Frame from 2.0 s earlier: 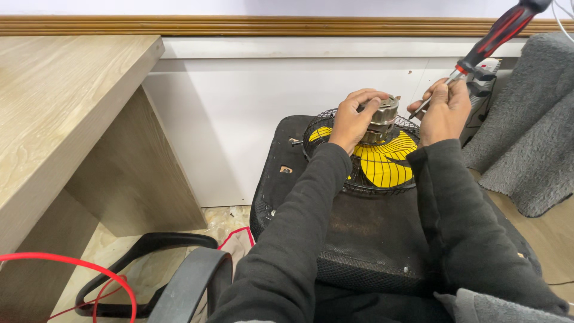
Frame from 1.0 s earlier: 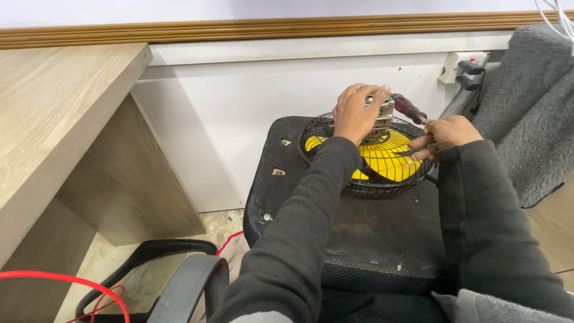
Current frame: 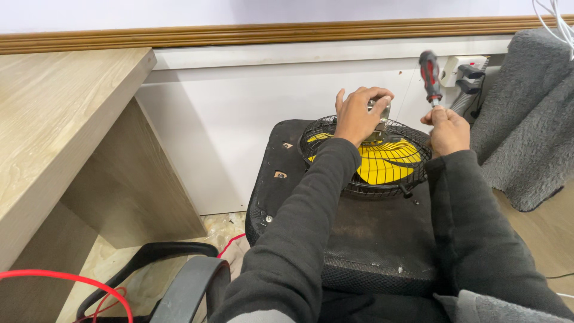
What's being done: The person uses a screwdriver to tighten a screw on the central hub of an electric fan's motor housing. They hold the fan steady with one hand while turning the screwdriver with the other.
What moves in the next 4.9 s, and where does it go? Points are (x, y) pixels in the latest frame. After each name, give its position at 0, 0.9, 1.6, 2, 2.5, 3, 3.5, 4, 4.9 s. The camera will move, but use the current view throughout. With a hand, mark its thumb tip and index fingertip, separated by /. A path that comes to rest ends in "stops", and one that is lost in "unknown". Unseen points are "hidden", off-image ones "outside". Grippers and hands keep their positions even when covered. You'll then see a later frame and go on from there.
red and black screwdriver: (434, 95) (428, 66) (421, 66) (411, 63) (410, 65) (405, 66) (411, 66) (408, 64) (413, 68)
left hand: (388, 97)/(392, 98) (380, 102)/(383, 99) (381, 103)/(383, 101) (390, 116)/(388, 108) stops
right hand: (433, 107)/(424, 116) (406, 81)/(399, 87) (403, 85)/(397, 90) (393, 92)/(396, 89) (394, 93)/(397, 89) (394, 93)/(392, 91) (395, 91)/(398, 89) (396, 90)/(392, 90) (395, 93)/(393, 93)

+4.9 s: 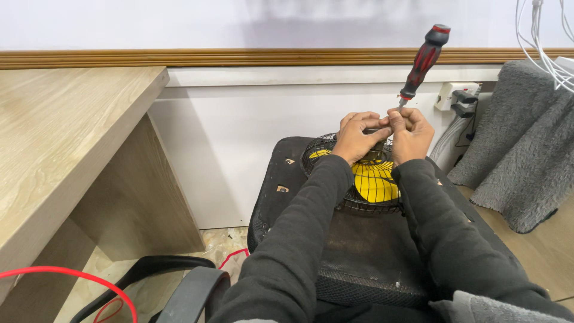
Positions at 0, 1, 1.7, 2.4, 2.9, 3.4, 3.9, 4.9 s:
red and black screwdriver: (409, 90) (400, 86) (400, 86) (402, 85) (394, 86) (401, 87) (396, 86) (404, 86)

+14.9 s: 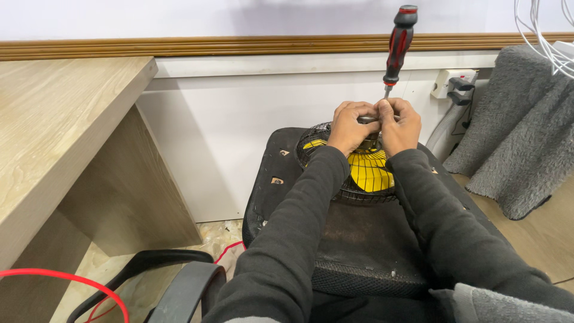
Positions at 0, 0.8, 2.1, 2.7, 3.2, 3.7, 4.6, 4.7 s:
red and black screwdriver: (391, 75) (438, 106) (431, 124) (450, 97) (432, 85) (414, 77) (402, 76) (405, 76)
left hand: (381, 127)/(379, 118) (373, 131)/(383, 116) (375, 119)/(366, 107) (384, 119)/(377, 119) (388, 120)/(381, 118) (389, 121)/(389, 116) stops
right hand: (384, 103)/(380, 108) (419, 117)/(410, 123) (424, 139)/(409, 144) (426, 101)/(414, 112) (407, 98)/(399, 108) (394, 101)/(398, 99) (391, 99)/(389, 98) (392, 100)/(395, 99)

